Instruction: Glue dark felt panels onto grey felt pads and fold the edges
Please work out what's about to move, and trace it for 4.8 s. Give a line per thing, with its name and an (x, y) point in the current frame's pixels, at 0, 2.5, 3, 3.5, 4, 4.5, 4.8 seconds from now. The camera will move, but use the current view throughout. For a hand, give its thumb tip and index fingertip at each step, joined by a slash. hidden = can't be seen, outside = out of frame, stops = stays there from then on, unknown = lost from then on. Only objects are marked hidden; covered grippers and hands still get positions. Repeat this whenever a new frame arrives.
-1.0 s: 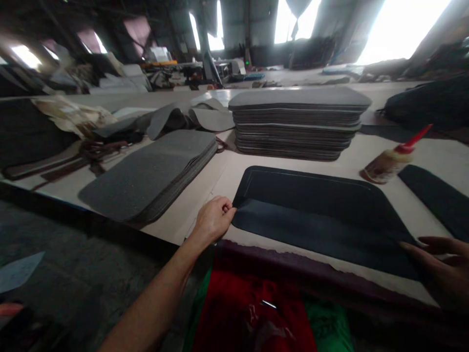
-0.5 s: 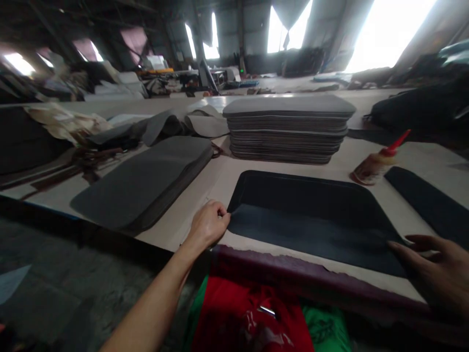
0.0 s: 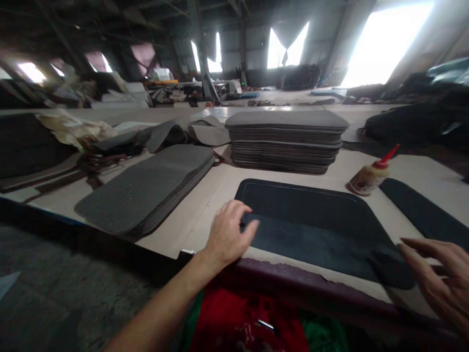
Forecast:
glue bottle with red nozzle: (369, 177) (301, 209) (272, 221) (260, 219) (255, 216) (255, 213) (292, 214)
long dark felt strip: (317, 245) (300, 245) stops
left hand: (254, 222)/(251, 215) (228, 234)/(223, 209) (235, 238)/(223, 206) stops
right hand: (401, 254)/(397, 244) (316, 210)/(315, 202) (273, 219)/(275, 210) (258, 218)/(259, 210) (255, 217)/(256, 210) (256, 212)/(254, 207) (291, 211)/(291, 206)

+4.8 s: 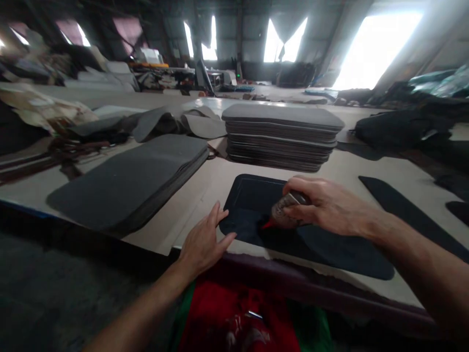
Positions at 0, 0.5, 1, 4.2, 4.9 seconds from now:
glue bottle with red nozzle: (288, 210) (372, 228) (465, 255) hidden hidden
left hand: (230, 233)/(219, 201) (232, 230)/(220, 200) (231, 227)/(219, 199) (114, 216)/(110, 211) (112, 216)/(112, 221)
right hand: (289, 207)/(289, 202) (375, 223)/(373, 220) outside/(467, 249) (220, 178)/(222, 170) (179, 168)/(176, 175)

